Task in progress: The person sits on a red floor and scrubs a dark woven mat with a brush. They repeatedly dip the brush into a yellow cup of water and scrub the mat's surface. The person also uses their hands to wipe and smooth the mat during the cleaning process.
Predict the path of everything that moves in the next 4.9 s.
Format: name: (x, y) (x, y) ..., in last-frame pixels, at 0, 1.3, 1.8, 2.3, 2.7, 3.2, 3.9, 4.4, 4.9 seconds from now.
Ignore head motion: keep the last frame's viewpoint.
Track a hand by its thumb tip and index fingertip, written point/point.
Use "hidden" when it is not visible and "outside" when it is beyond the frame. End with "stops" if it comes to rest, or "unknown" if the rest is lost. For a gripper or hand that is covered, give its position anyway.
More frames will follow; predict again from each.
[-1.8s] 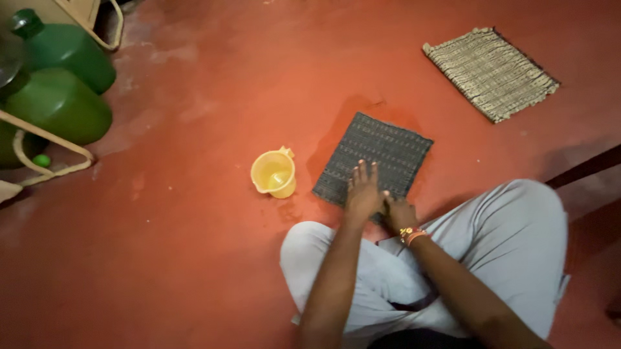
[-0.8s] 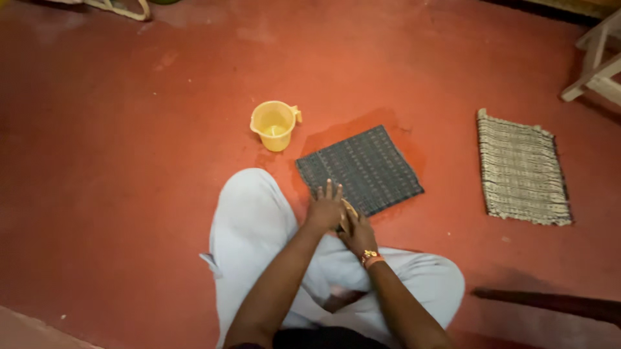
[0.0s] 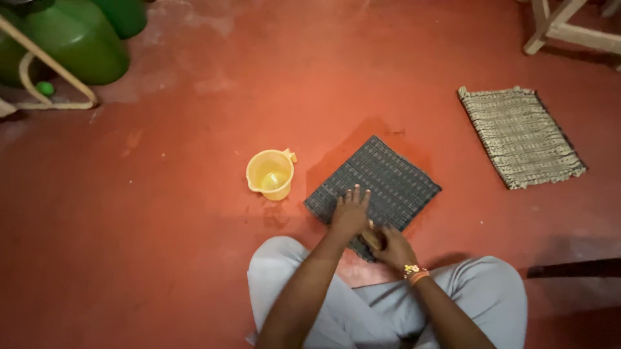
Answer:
wooden scrub brush: (372, 238) (358, 220) (369, 228) (337, 194) (372, 211) (346, 196) (366, 221) (346, 197) (348, 193)
left hand: (373, 226)/(366, 191) (354, 209)/(346, 181) (370, 245)/(380, 215) (346, 205)/(327, 182) (373, 223)/(376, 203) (350, 209)/(350, 186) (367, 235)/(367, 210) (352, 208)/(347, 186) (353, 203)/(347, 185)
right hand: (374, 250)/(376, 231) (359, 235)/(361, 209) (392, 204)/(398, 192) (384, 205)/(391, 191) (386, 206)/(399, 185) stops

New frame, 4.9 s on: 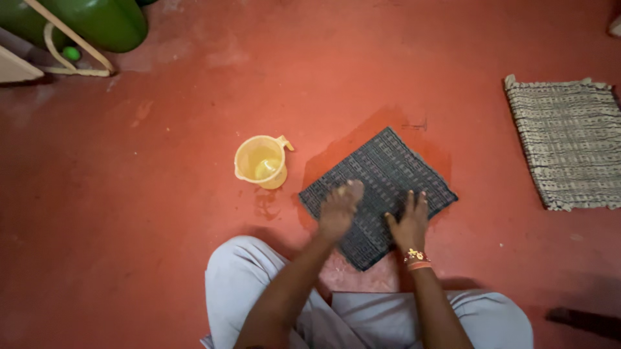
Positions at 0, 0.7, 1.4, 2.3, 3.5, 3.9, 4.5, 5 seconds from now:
wooden scrub brush: (350, 194) (381, 237) (380, 199) (370, 180) (391, 201) (375, 153) (393, 204) (396, 128)
left hand: (354, 205)/(349, 186) (375, 247)/(382, 228) (380, 216)/(378, 189) (375, 194)/(368, 169) (386, 219)/(392, 196) (381, 167)/(375, 142) (388, 215)/(399, 200) (398, 143)/(396, 117)
right hand: (387, 214)/(414, 191) (397, 209)/(422, 191) (421, 204)/(447, 188) (409, 204)/(437, 180) (398, 204)/(433, 180) (403, 201)/(434, 181) (417, 199)/(445, 180) (416, 199)/(445, 180)

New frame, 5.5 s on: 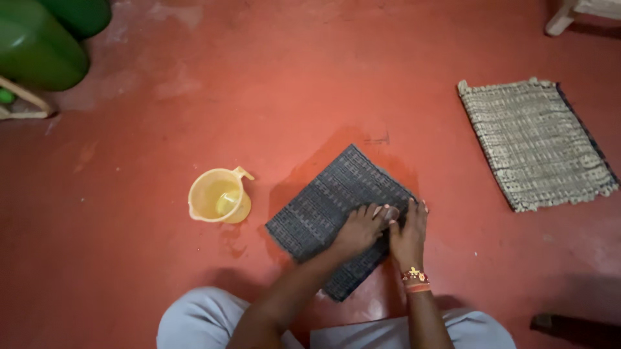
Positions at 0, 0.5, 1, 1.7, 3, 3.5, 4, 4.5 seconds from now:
wooden scrub brush: (384, 214) (363, 233) (429, 235) (458, 239) (432, 232) (424, 235) (416, 234) (388, 249)
dark woven mat: (346, 220) (356, 219) (352, 221) (342, 233) (344, 240) (343, 243) (342, 240) (346, 227)
left hand: (380, 235)/(384, 207) (290, 217)/(285, 209) (287, 206)/(283, 207) (336, 288)/(337, 281) (365, 278)/(353, 235) (362, 284)/(349, 244) (367, 279)/(352, 238) (334, 272)/(327, 232)
right hand: (393, 223)/(412, 201) (374, 241)/(378, 219) (422, 252)/(441, 248) (455, 247)/(466, 245) (431, 242)/(441, 234) (422, 245)/(432, 236) (415, 243)/(424, 238) (383, 267)/(405, 250)

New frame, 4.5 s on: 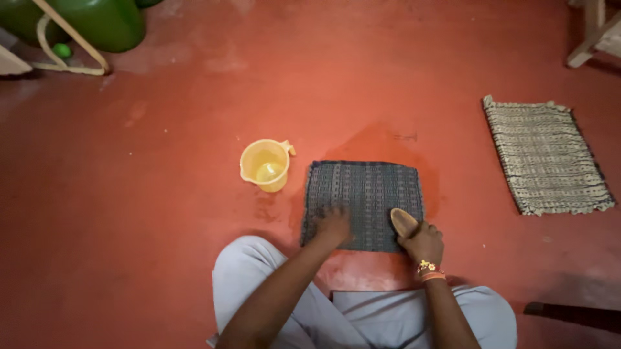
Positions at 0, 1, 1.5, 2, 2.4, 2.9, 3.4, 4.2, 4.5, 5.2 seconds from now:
wooden scrub brush: (405, 224) (404, 225) (342, 210) (401, 168) (335, 213) (393, 186) (371, 207) (412, 235) (328, 231) (361, 228)
left hand: (355, 239)/(350, 204) (338, 214)/(329, 193) (337, 213)/(331, 197) (339, 215)/(331, 194) (336, 204)/(327, 182) (331, 197)/(322, 179) (328, 198)/(325, 179) (335, 202)/(326, 179) stops
right hand: (399, 239)/(420, 226) (391, 229)/(409, 226) (342, 226)/(352, 204) (391, 177)/(409, 163) (329, 218)/(339, 212) (383, 194)/(397, 190) (366, 213)/(377, 213) (404, 234)/(410, 243) (320, 242)/(333, 245) (356, 225)/(368, 230)

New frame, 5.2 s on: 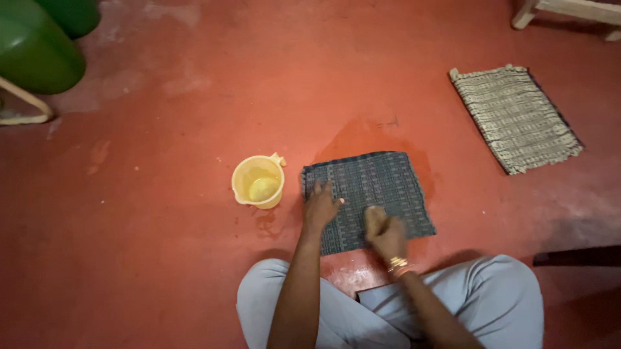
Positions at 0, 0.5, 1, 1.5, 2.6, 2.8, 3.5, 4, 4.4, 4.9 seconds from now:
wooden scrub brush: (375, 223) (403, 204) (341, 200) (346, 177) (316, 198) (324, 236) (337, 192) (333, 204) (397, 171) (389, 192)
left hand: (343, 202)/(329, 179) (345, 208)/(328, 181) (343, 213)/(330, 188) (351, 237)/(334, 201) (340, 226)/(330, 209) (325, 196)/(302, 173) (337, 198)/(318, 165) (338, 199)/(317, 169) (339, 201)/(319, 170) (339, 200)/(322, 168)
right hand: (369, 221)/(382, 223) (394, 208)/(408, 207) (336, 210)/(345, 196) (340, 189)/(353, 179) (324, 213)/(319, 189) (336, 252)/(324, 224) (336, 203)/(345, 188) (333, 209)/(341, 196) (391, 169)/(402, 178) (384, 201)/(396, 193)

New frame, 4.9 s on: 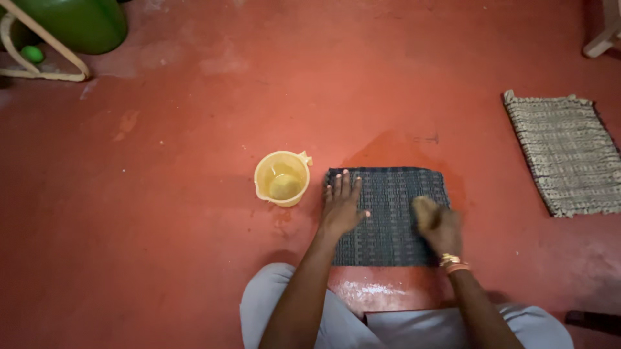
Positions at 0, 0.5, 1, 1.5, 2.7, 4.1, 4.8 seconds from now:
wooden scrub brush: (425, 213) (351, 248) (421, 218) (388, 235) (416, 241) (454, 234) (429, 213)
right hand: (418, 223)/(432, 216) (345, 259)/(355, 237) (411, 226)/(432, 219) (382, 248)/(395, 239) (409, 241)/(419, 240) (440, 237)/(454, 245) (419, 217)/(434, 216)

